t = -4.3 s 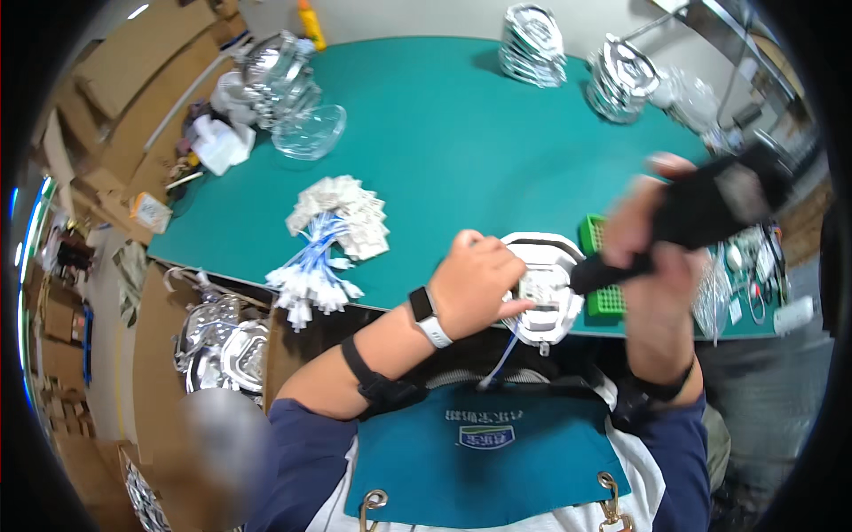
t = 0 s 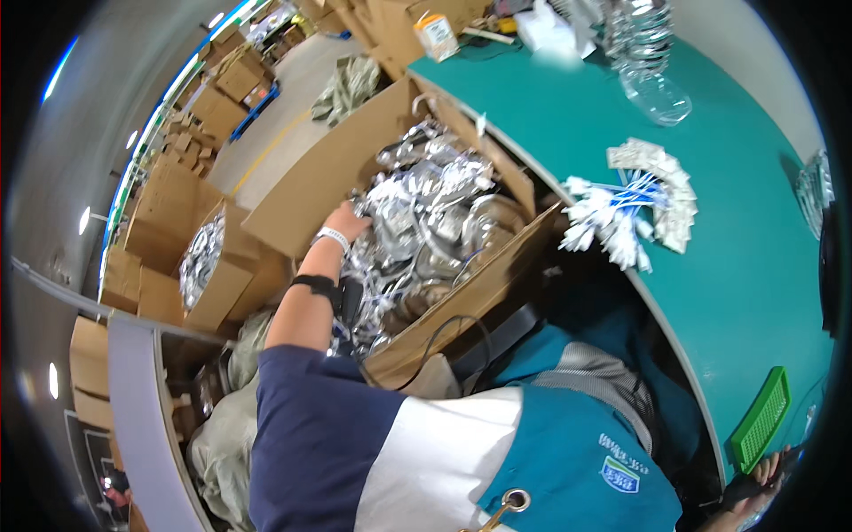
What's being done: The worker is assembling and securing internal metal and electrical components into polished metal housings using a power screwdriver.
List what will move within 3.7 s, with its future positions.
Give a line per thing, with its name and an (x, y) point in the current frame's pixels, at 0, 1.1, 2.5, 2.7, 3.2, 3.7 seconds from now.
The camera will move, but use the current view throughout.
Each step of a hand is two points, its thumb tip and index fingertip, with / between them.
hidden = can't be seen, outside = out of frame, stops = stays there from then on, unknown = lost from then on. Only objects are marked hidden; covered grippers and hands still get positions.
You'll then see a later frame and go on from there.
black power screwdriver: (762, 479) (758, 473) (763, 466) (763, 464) (770, 458) (771, 464)
clear plastic cover: (658, 97) (629, 105) (527, 66) stops
stack of polished metal housings: (642, 35) (642, 35) (632, 32) (633, 31) (643, 35) (723, 111)
left hand: (370, 220)/(348, 204) (593, 88)/(589, 95) (596, 59)/(594, 63) (595, 56)/(594, 58) (622, 68)/(616, 72) (696, 151)/(688, 148)

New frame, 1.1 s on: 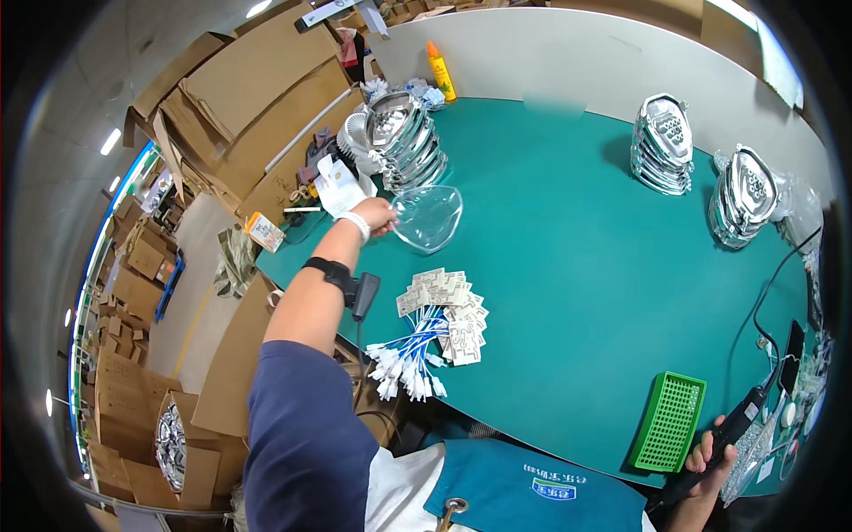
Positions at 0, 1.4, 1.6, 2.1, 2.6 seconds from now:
clear plastic cover: (427, 218) (329, 236) stops
stack of polished metal housings: (406, 144) (407, 142) (406, 142) (415, 142) (506, 175)
left hand: (397, 215)/(396, 223) (395, 180)/(396, 183) (392, 179)/(393, 179) (417, 178)/(415, 182) (503, 224)/(497, 223)
right hand: (731, 440)/(721, 416) (729, 437)/(717, 417) (729, 437)/(716, 417) (727, 434)/(718, 414) (731, 426)/(736, 407)

